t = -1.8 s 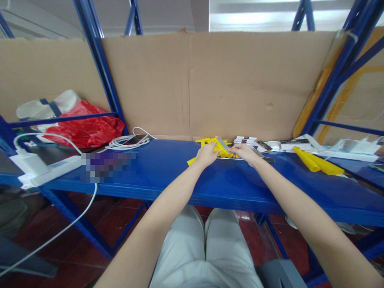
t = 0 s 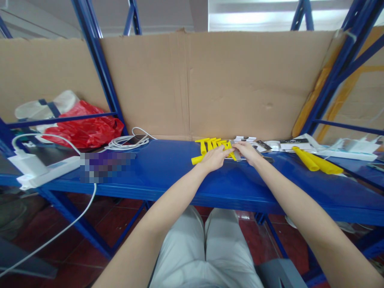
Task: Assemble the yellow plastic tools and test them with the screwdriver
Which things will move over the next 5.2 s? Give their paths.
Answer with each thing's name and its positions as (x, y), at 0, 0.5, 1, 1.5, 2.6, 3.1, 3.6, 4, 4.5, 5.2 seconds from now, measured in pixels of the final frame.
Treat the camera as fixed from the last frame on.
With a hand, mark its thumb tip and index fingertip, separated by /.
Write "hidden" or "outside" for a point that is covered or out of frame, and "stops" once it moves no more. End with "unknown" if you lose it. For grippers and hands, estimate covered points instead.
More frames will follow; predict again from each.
yellow plastic scraper body: (214, 155) (211, 155) (212, 152) (212, 146) (209, 155) stops
metal scraper blade: (236, 154) (230, 147) (231, 145) (229, 135) hidden hidden hidden hidden hidden hidden
small yellow clamp plate: hidden hidden hidden (237, 150) (243, 143) (238, 141) (228, 143) (226, 146) (227, 149) (226, 145)
left hand: (225, 155)/(234, 149) (221, 151)/(226, 145) (223, 150)/(229, 144) (221, 141)/(227, 134) (220, 152)/(225, 146) (220, 151)/(225, 146) (220, 152)/(221, 140) (222, 152)/(222, 142) (222, 152)/(225, 148) (220, 149)/(222, 147)
right hand: (231, 145)/(233, 148) (238, 149)/(238, 152) (238, 153)/(240, 150) (239, 152)/(240, 149) (241, 140)/(237, 137) (238, 140)/(237, 137) (224, 139)/(230, 141) (222, 143)/(228, 144) stops

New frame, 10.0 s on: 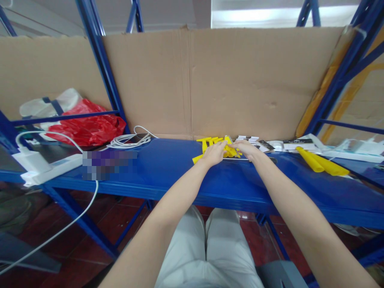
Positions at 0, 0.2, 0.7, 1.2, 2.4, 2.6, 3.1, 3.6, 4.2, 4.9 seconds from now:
yellow plastic scraper body: (213, 153) (212, 153) (211, 153) (211, 153) (213, 151) (217, 142) (209, 153) (211, 157) stops
small yellow clamp plate: (230, 145) (229, 145) (227, 149) (228, 147) (229, 143) (227, 133) (212, 137) (219, 141) stops
left hand: (224, 151)/(227, 144) (223, 151)/(226, 141) (221, 152)/(225, 142) (221, 152)/(225, 142) (223, 148)/(228, 139) (224, 140)/(227, 136) (215, 143)/(214, 142) (221, 148)/(220, 147) (223, 149)/(222, 148) (222, 149)/(223, 148)
right hand: (225, 144)/(230, 148) (223, 144)/(228, 147) (225, 145)/(226, 146) (254, 146)/(251, 146) (253, 152)/(253, 151) (253, 153)/(253, 152) (252, 152)/(255, 148) (233, 142)/(232, 144) (224, 145)/(227, 147) (225, 147)/(227, 141)

